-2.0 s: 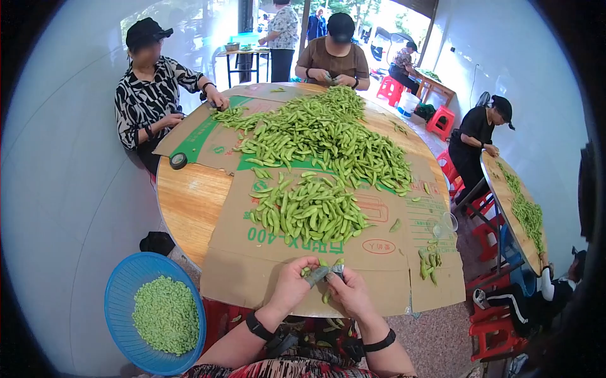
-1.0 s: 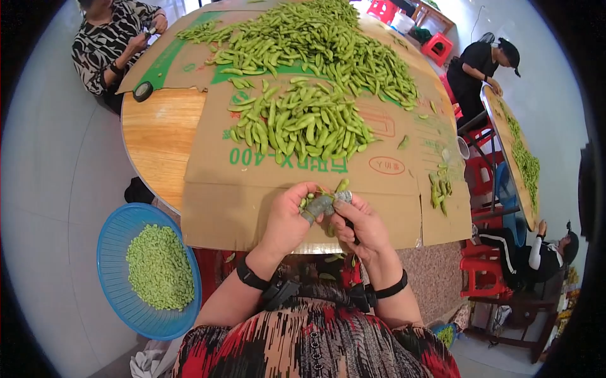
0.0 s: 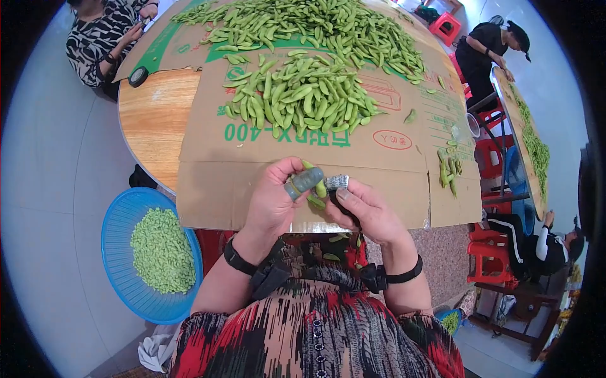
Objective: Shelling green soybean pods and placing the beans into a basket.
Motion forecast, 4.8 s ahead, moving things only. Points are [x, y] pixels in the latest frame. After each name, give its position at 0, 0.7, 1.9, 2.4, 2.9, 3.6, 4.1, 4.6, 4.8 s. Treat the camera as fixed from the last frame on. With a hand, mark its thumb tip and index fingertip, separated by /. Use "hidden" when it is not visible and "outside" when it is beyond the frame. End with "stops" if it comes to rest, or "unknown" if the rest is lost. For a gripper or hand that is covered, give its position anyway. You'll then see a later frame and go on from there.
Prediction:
small black-handled shelling knife: [343, 206] hidden [340, 168] [351, 176] hidden hidden [362, 103] [356, 123] [354, 132]
green soybean pod: [316, 180] [317, 174] [316, 151] [327, 162] [305, 172] [308, 173] [332, 163] [327, 168] [315, 206]
handful of shelled green beans: [306, 188] [302, 181] [299, 181] [287, 181] [287, 177] hidden hidden hidden hidden
left hand: [312, 179]/[310, 174] [325, 181]/[324, 176] [306, 163]/[314, 152] [310, 181]/[312, 166] [311, 176]/[309, 161] [295, 174]/[298, 153] [272, 154]/[279, 127] [267, 155]/[269, 151] [199, 182]/[202, 173]
right hand: [338, 191]/[330, 203] [332, 189]/[323, 198] [333, 162]/[342, 166] [346, 168]/[354, 172] [320, 195]/[328, 194] [321, 185]/[331, 187] [354, 111]/[359, 105] [342, 157]/[345, 149] [328, 208]/[329, 201]

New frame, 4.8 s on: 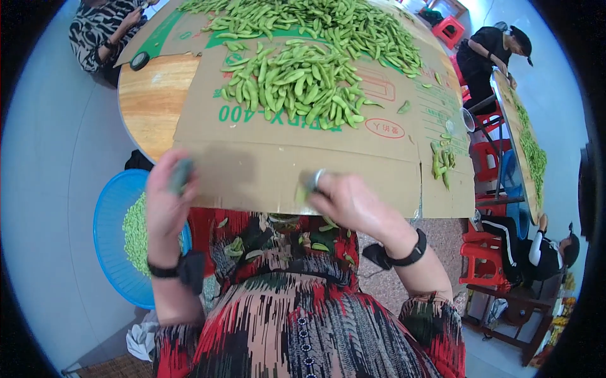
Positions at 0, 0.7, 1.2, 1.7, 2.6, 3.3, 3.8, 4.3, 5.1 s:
small black-handled shelling knife: [343, 119] [332, 149] hidden hidden [325, 191] [320, 171] [333, 176] [332, 174] [327, 173]
green soybean pod: hidden [314, 144] [301, 160] [302, 165] [306, 172] [300, 156] [311, 180] [304, 158] [303, 157]
left hand: [185, 165]/[189, 156] [203, 200]/[205, 176] [297, 173]/[295, 155] [290, 163]/[289, 149] [299, 160]/[306, 157] [310, 172]/[306, 146] [312, 181]/[311, 141] [300, 166]/[302, 150] [305, 165]/[307, 157]
right hand: [314, 195]/[315, 187] [317, 152]/[320, 147] [308, 166]/[306, 176] [317, 169]/[312, 182] [322, 173]/[309, 181] [321, 171]/[314, 178] [321, 173]/[318, 171] [315, 166]/[314, 171] [316, 169]/[307, 178]

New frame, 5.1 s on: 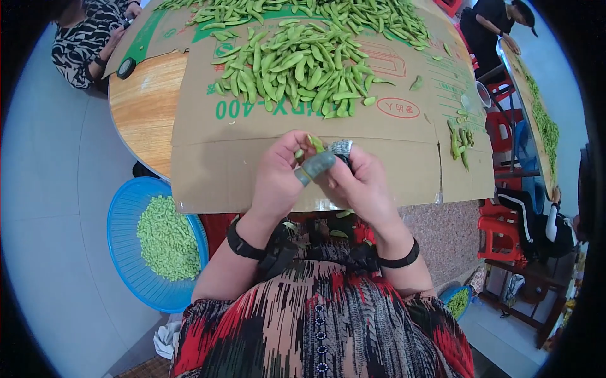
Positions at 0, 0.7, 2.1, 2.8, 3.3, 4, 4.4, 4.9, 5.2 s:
small black-handled shelling knife: [343, 162] [371, 134] [345, 163] [346, 157] [347, 151] [348, 178] [349, 161] [349, 141] [357, 183]
green soybean pod: [316, 146] [342, 206] stops
green soybean pod: hidden [340, 117] [315, 142] [323, 146] [321, 163] [327, 160] [346, 208] hidden hidden
green soybean pod: hidden hidden hidden hidden hidden hidden hidden [321, 127] [328, 155]
handful of shelled green beans: [299, 154] [316, 173] [299, 154] [305, 159] hidden hidden hidden hidden hidden
left hand: [319, 155]/[321, 146] [335, 177]/[350, 156] [326, 157]/[323, 144] [323, 158]/[322, 122] [315, 162]/[326, 123] [325, 170]/[330, 148] [299, 150]/[296, 134] [309, 148]/[313, 123] [313, 159]/[328, 137]
right hand: [331, 159]/[323, 168] [362, 128]/[366, 134] [332, 158]/[327, 163] [344, 135]/[343, 147] [332, 142]/[326, 132] [339, 144]/[341, 142] [352, 161]/[343, 151] [338, 138]/[346, 141] [335, 154]/[327, 160]

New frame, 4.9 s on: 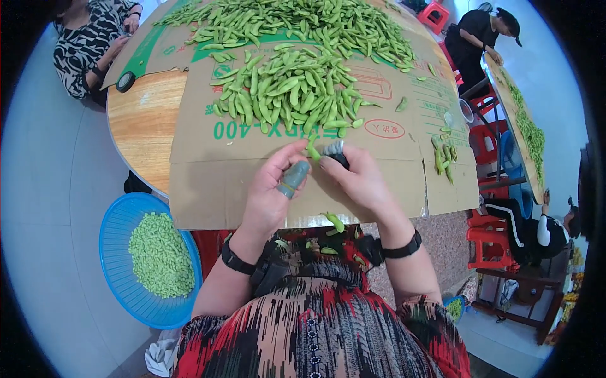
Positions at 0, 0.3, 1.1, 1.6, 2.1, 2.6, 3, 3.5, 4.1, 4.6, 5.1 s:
small black-handled shelling knife: [339, 161] [348, 199] [325, 201] hidden hidden hidden [345, 192] [326, 184] [346, 161] [359, 146] [340, 181]
green soybean pod: [312, 147] [320, 174] [303, 182] [309, 178] [288, 182] [321, 213] stops
green soybean pod: hidden hidden hidden hidden hidden [318, 132] [313, 164] [310, 164] [313, 159] [340, 192] hidden
green soybean pod: hidden hidden hidden hidden hidden hidden hidden hidden hidden [333, 132] [316, 168]
green soybean pod: hidden hidden hidden hidden hidden hidden hidden hidden [341, 130] [343, 140] [324, 159]
handful of shelled green beans: hidden hidden hidden hidden hidden hidden hidden [283, 170] [294, 171] [307, 187] hidden
left hand: [302, 168]/[305, 144] [306, 177]/[319, 157] [298, 184]/[299, 168] [300, 178]/[308, 164] [291, 183]/[299, 165] [307, 187]/[315, 170] [302, 169]/[310, 152] [302, 164]/[302, 155] [311, 171]/[310, 160] [328, 190]/[337, 169] [313, 180]/[320, 168]
right hand: [328, 157]/[336, 161] [327, 173]/[319, 178] [315, 181]/[306, 188] [317, 178]/[319, 193] [313, 149]/[327, 145] [323, 142]/[335, 141] [323, 163]/[316, 166] [322, 172]/[317, 186] [326, 163]/[322, 176] [352, 143]/[358, 143] [339, 168]/[328, 179]

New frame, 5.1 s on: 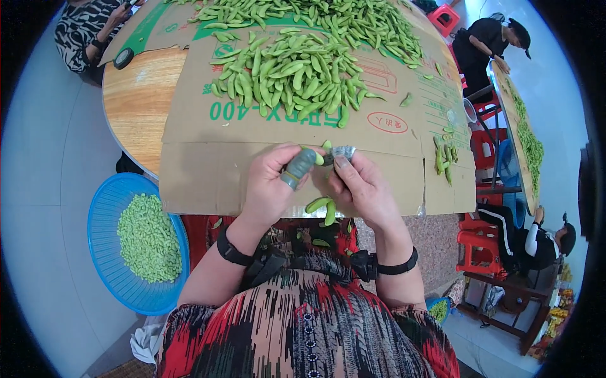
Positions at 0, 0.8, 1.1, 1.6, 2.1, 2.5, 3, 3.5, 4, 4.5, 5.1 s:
small black-handled shelling knife: [339, 172] [335, 199] [340, 186] [343, 151] [340, 191] [335, 196] [341, 198] [347, 201] [353, 204] [346, 197] [337, 189]
green soybean pod: [315, 157] [314, 173] [314, 156] [331, 212] hidden hidden hidden hidden hidden hidden hidden
green soybean pod: [327, 146] [327, 146] [327, 146] [320, 142] [310, 161] [310, 171] [308, 153] [320, 161] [336, 184] hidden hidden
green soybean pod: [344, 117] [344, 117] [344, 117] [344, 117] [344, 117] [344, 117] [344, 117] [344, 117] [344, 117] [343, 115] [305, 158]
handful of shelled green beans: hidden hidden [289, 165] [304, 176] [284, 163] [288, 163] [292, 164] [294, 162] [290, 167] [285, 172] [278, 161]
left hand: [310, 169]/[319, 157] [307, 165]/[313, 162] [313, 167]/[313, 153] [330, 185]/[335, 175] [308, 158]/[311, 155] [301, 163]/[310, 164] [318, 167]/[315, 153] [314, 166]/[320, 141] [318, 180]/[333, 160] [291, 154]/[299, 137] [301, 164]/[305, 149]
right hand: [339, 159]/[327, 169] [329, 173]/[318, 181] [332, 161]/[323, 172] [334, 151]/[335, 146] [336, 167]/[324, 184] [326, 171]/[314, 179] [325, 163]/[320, 174] [337, 154]/[332, 167] [346, 156]/[344, 158] [342, 126]/[361, 124] [333, 165]/[323, 182]

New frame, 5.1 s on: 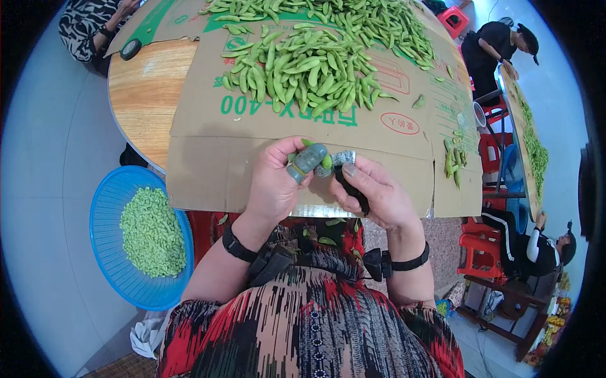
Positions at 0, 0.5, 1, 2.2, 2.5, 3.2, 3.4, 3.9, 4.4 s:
small black-handled shelling knife: [350, 189] [344, 191] [353, 177] [353, 164] [351, 177] [372, 109] [381, 165] [350, 169] [348, 180]
green soybean pod: [321, 156] [318, 161] [320, 154] [323, 175] [335, 174] hidden hidden hidden hidden
green soybean pod: hidden hidden hidden hidden hidden [360, 101] [348, 120] [327, 143] [327, 157]
handful of shelled green beans: [292, 158] [294, 165] [306, 164] [300, 166] [300, 167] [300, 171] [308, 173] [292, 137] hidden
left hand: [315, 162]/[319, 147] [318, 167]/[321, 163] [332, 169]/[327, 156] [323, 172]/[327, 138] [325, 173]/[335, 150] [304, 157]/[315, 142] [316, 159]/[330, 134] [317, 142]/[317, 126] [320, 143]/[326, 140]
right hand: [348, 164]/[337, 181] [339, 167]/[327, 177] [341, 169]/[340, 175] [338, 161]/[336, 149] [343, 152]/[341, 145] [367, 112]/[379, 113] [359, 131]/[359, 137] [346, 149]/[341, 170] [340, 154]/[329, 162]

